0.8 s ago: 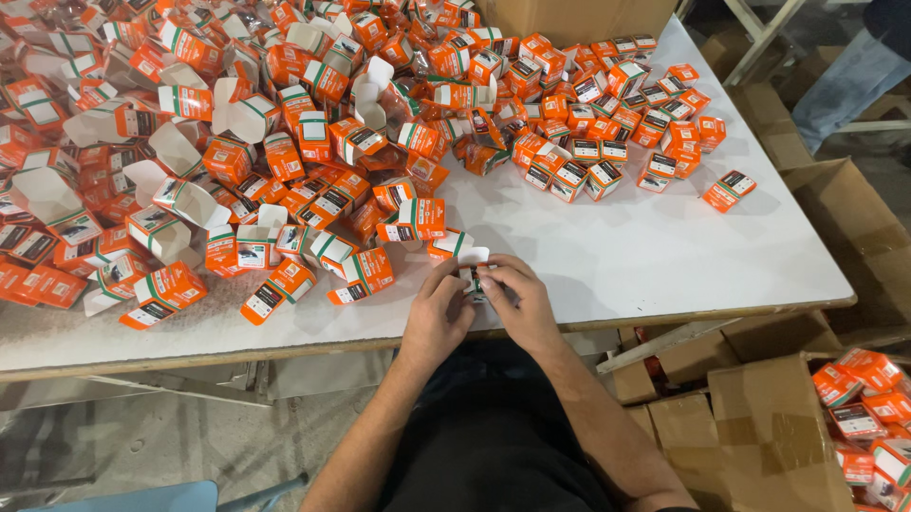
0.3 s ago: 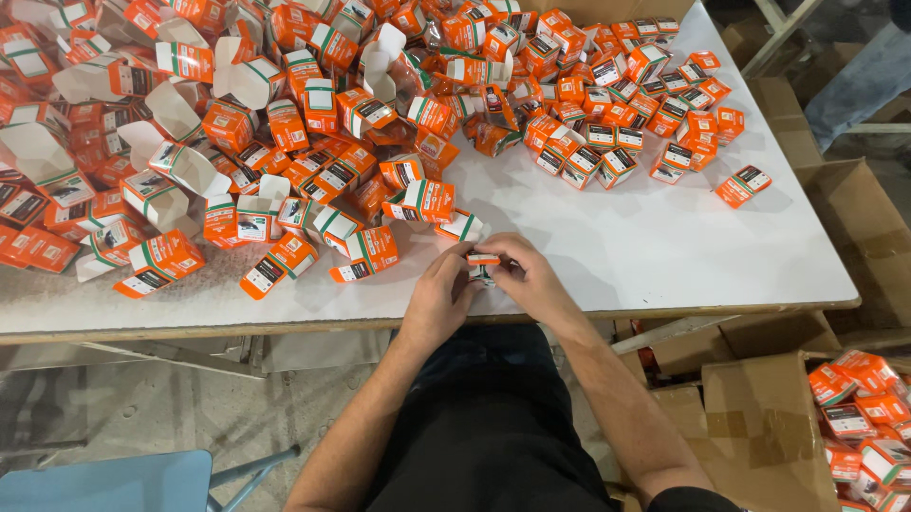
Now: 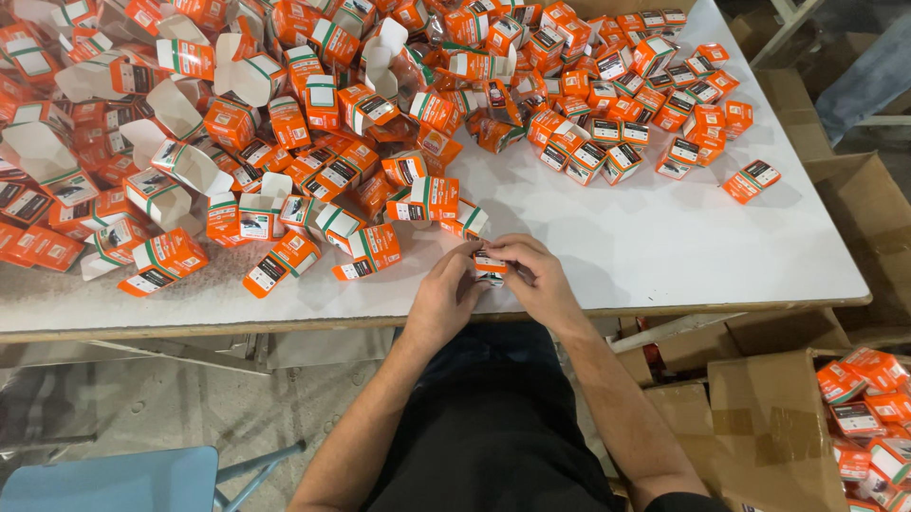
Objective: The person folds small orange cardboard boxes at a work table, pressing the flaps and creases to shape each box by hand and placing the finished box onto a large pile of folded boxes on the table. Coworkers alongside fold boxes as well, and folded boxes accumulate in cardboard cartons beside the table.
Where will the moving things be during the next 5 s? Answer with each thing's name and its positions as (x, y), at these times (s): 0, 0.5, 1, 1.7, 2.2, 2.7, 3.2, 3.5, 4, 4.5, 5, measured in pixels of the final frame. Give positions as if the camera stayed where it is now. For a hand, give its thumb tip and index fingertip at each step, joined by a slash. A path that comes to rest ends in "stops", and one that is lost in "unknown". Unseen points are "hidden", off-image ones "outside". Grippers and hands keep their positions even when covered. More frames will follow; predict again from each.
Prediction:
small orange cardboard box: (490, 267) (492, 267) (491, 267) (652, 193) stops
small orange cardboard box: (464, 220) (464, 220) (464, 220) (441, 224) (468, 253) (476, 264) (483, 273) (475, 265) (477, 271) (444, 270) (469, 265)
small part in orange plastic packet: hidden hidden hidden (508, 126) (512, 236) (517, 277) (508, 282) (507, 284) (510, 281) (477, 281) (501, 299)
left hand: (488, 286)/(470, 269) (486, 290)/(470, 260) (475, 291)/(482, 265) (453, 244)/(467, 224) (479, 267)/(471, 256) (500, 302)/(467, 261) (476, 293)/(471, 273) (460, 279)/(451, 273) (481, 299)/(459, 268) (438, 301)/(411, 276) (473, 295)/(464, 248)
right hand: (503, 270)/(488, 252) (490, 279)/(491, 260) (503, 298)/(497, 269) (489, 143)/(491, 125) (505, 253)/(505, 226) (524, 262)/(512, 243) (497, 270)/(504, 253) (499, 264)/(504, 256) (499, 260)/(504, 252) (463, 263)/(471, 255) (494, 273)/(496, 261)

